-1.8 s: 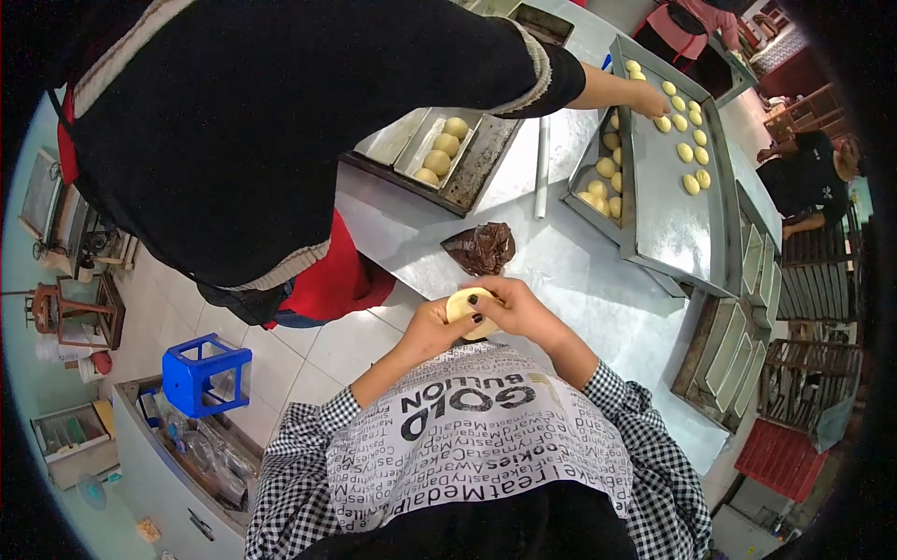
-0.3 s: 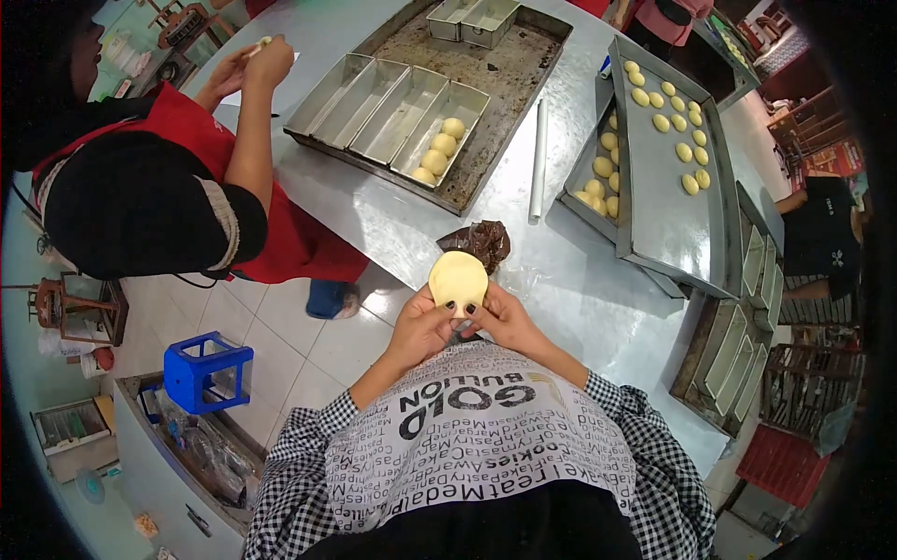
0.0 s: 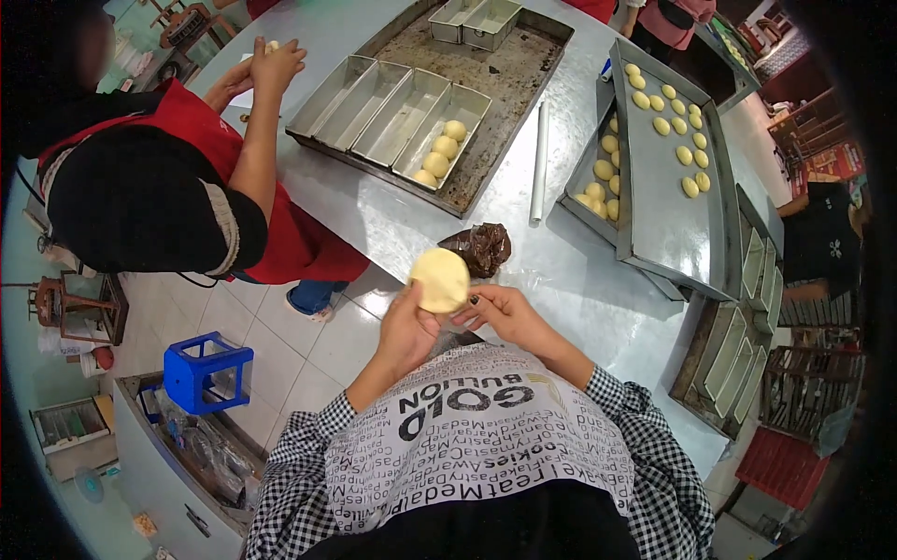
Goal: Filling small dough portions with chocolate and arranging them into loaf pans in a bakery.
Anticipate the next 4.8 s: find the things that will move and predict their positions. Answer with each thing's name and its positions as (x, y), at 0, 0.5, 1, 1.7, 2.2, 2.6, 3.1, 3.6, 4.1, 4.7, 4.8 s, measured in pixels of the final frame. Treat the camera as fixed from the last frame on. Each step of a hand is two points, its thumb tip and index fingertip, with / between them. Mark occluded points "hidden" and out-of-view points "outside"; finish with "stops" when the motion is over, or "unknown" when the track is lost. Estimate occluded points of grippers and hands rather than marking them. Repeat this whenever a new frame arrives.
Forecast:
yellow dough portion: (439, 280) (419, 263) (447, 262) (441, 264) (436, 261) (436, 260) (437, 262) (423, 253) (444, 261) (493, 291) (510, 303)
plastic piping bag of chocolate: (481, 248) (472, 251) (482, 277) (463, 284) (457, 282) (455, 284) (455, 288) (467, 289) (488, 276) (490, 265) (490, 265)
left hand: (418, 284)/(435, 264) (396, 266)/(414, 250) (427, 260)/(446, 251) (408, 264)/(441, 257) (402, 259)/(436, 254) (403, 258)/(435, 256) (408, 259)/(435, 264) (387, 244)/(424, 243) (393, 249)/(445, 247) (455, 288)/(494, 276) (472, 293)/(510, 286)
right hand: (472, 301)/(455, 296) (476, 256)/(497, 219) (498, 275)/(483, 238) (466, 288)/(471, 276) (456, 280)/(468, 280) (444, 279)/(458, 279) (449, 278)/(465, 285) (460, 272)/(470, 273) (500, 260)/(503, 238) (534, 321)/(520, 307) (547, 328)/(536, 312)

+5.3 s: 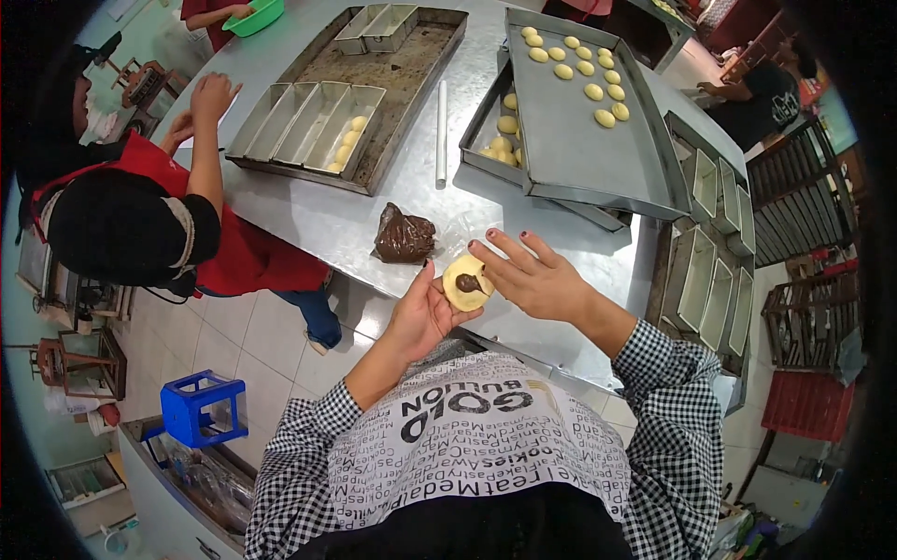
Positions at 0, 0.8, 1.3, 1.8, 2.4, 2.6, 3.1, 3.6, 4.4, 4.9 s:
yellow dough portion: (467, 283) (496, 292) (489, 289) (488, 290) (492, 279) (488, 274) (474, 280) (495, 297) (487, 301) (511, 305)
left hand: (426, 261)/(471, 265) (458, 255)/(506, 282) (446, 256)/(496, 277) (453, 265)/(496, 277) (445, 265)/(499, 267) (442, 271)/(491, 267) (473, 287)/(474, 256) (485, 295)/(504, 284) (491, 312)/(492, 282) (474, 315)/(523, 291)
right hand: (505, 278)/(492, 264) (522, 269)/(520, 248) (516, 246)/(501, 249) (502, 276)/(494, 265) (505, 305)/(500, 294) (511, 273)/(509, 249) (503, 299)/(494, 276) (522, 310)/(519, 305) (512, 310)/(511, 297) (514, 318)/(521, 294)

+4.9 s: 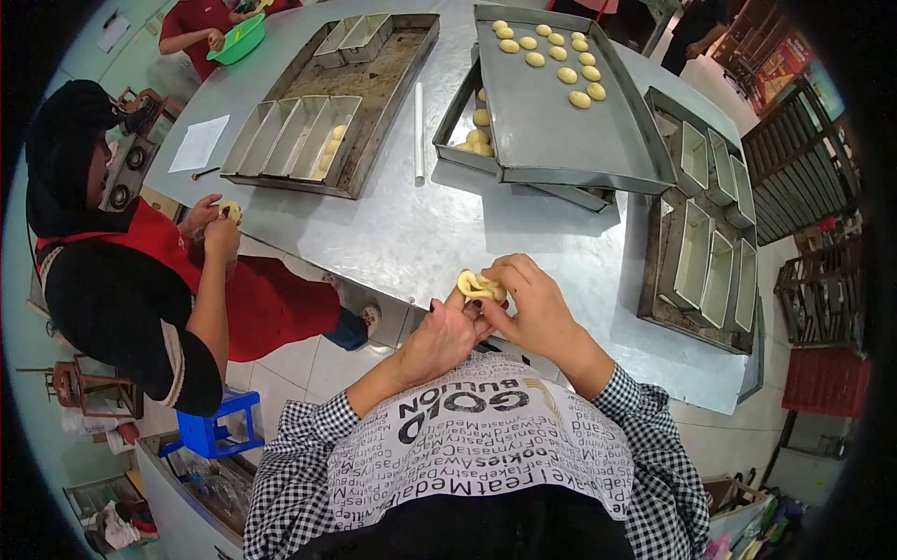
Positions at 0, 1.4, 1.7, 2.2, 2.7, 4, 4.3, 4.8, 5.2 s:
yellow dough portion: (479, 288) (486, 308) (482, 306) (470, 305) (454, 268) (438, 265) (439, 264) (447, 272) (444, 278)
left hand: (432, 296)/(494, 274) (439, 269)/(500, 294) (435, 268)/(494, 291) (428, 270)/(484, 281) (419, 266)/(448, 241) (414, 255)/(437, 231) (420, 258)/(440, 232) (427, 257)/(458, 236) (429, 260)/(461, 240)
right hand: (486, 303)/(490, 277) (505, 313)/(492, 300) (498, 313)/(486, 298) (492, 297)/(472, 280) (472, 269)/(467, 252) (456, 272)/(455, 256) (460, 275)/(459, 260) (480, 274)/(473, 255) (481, 281)/(473, 263)

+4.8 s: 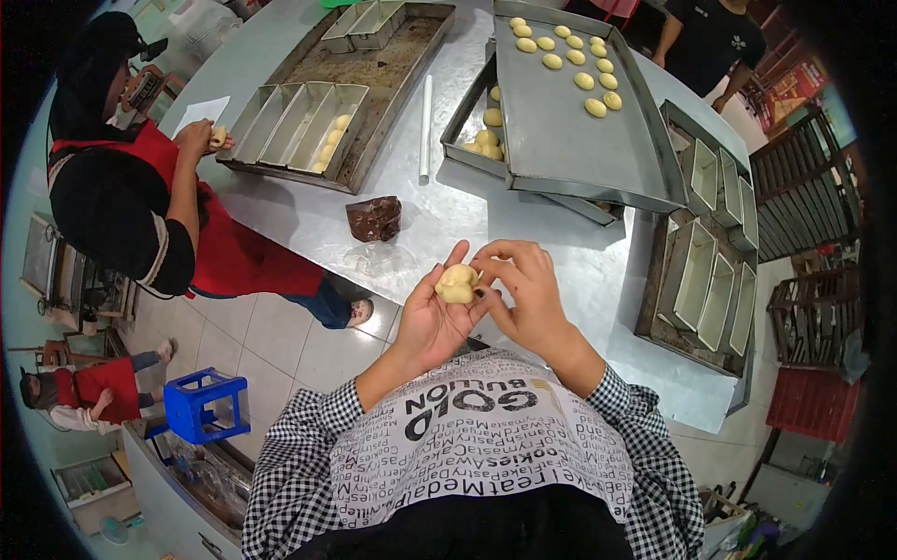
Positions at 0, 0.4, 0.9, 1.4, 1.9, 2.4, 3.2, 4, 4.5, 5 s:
yellow dough portion: (457, 284) (453, 290) (452, 294) (443, 292) (401, 259) (442, 266) hidden hidden hidden (494, 275)
left hand: (437, 266)/(469, 246) (438, 270)/(472, 250) (431, 271)/(461, 250) (426, 266)/(460, 251) (365, 227)/(422, 223) (386, 244)/(421, 225) (370, 265)/(396, 243) (373, 270)/(392, 247) (379, 277)/(396, 251) (377, 280)/(388, 252)
right hand: (490, 289)/(485, 271) (491, 296)/(485, 280) (479, 298)/(475, 282) (460, 302)/(454, 287) (420, 273)/(415, 260) (442, 276)/(455, 241) (484, 267)/(490, 262) (496, 265)/(498, 262) (494, 276)/(495, 273) (513, 271)/(517, 255)

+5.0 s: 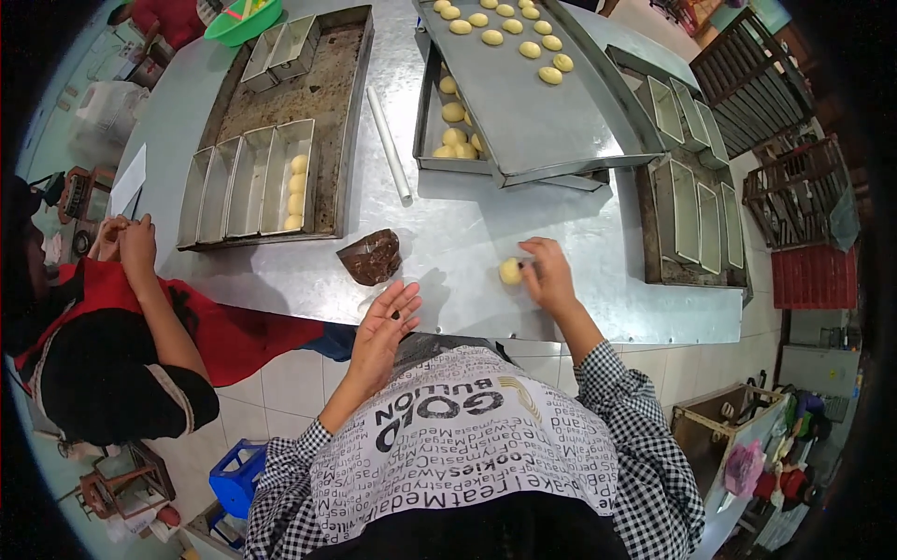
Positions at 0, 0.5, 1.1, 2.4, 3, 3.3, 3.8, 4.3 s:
yellow dough portion: (512, 272) (505, 271) hidden (506, 258) (278, 266) (238, 253) (243, 241) (269, 187)
left hand: (402, 315)/(401, 282) (413, 323)/(407, 292) (436, 334)/(426, 304) (393, 328)/(390, 292) (273, 278)/(280, 249) (248, 276)/(232, 242) (248, 259)/(246, 236) (230, 277)/(225, 251)
right hand: (528, 262)/(528, 245) (518, 262)/(514, 238) (491, 278)/(493, 275) (507, 271)/(499, 246) (287, 288)/(239, 233) (263, 285)/(235, 230) (259, 260)/(235, 220) (280, 194)/(271, 176)

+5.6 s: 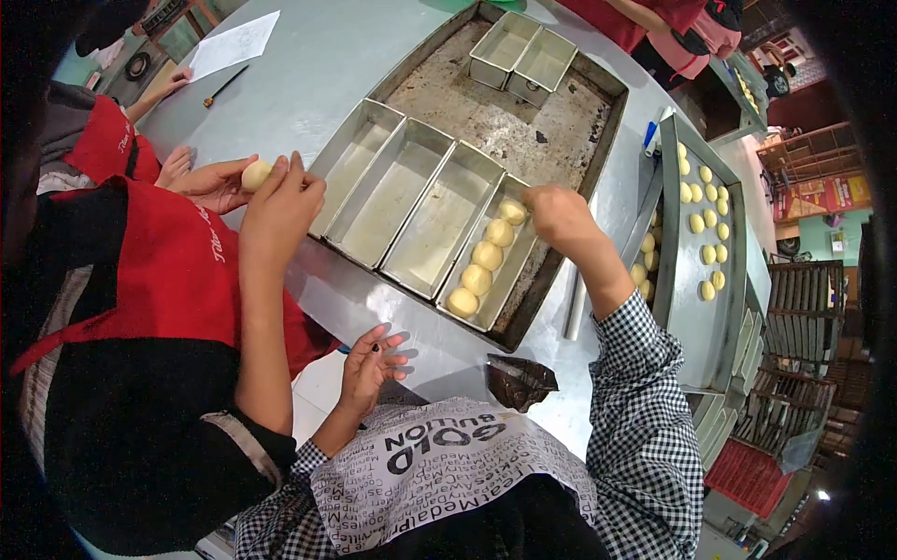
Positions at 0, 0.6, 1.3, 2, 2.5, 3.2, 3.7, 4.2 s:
left hand: (378, 348)/(383, 325) (379, 350)/(385, 328) (379, 348)/(385, 326) (417, 357)/(420, 336) (424, 348)/(391, 320) (442, 366)/(416, 328) (447, 373)/(431, 336) (441, 372)/(433, 335)
right hand: (539, 208)/(532, 203) (522, 225)/(520, 226) (548, 217)/(538, 207) (555, 392)/(555, 383) (582, 402)/(590, 385) (558, 332)/(553, 316) (533, 309)/(523, 288) (522, 321)/(512, 301)

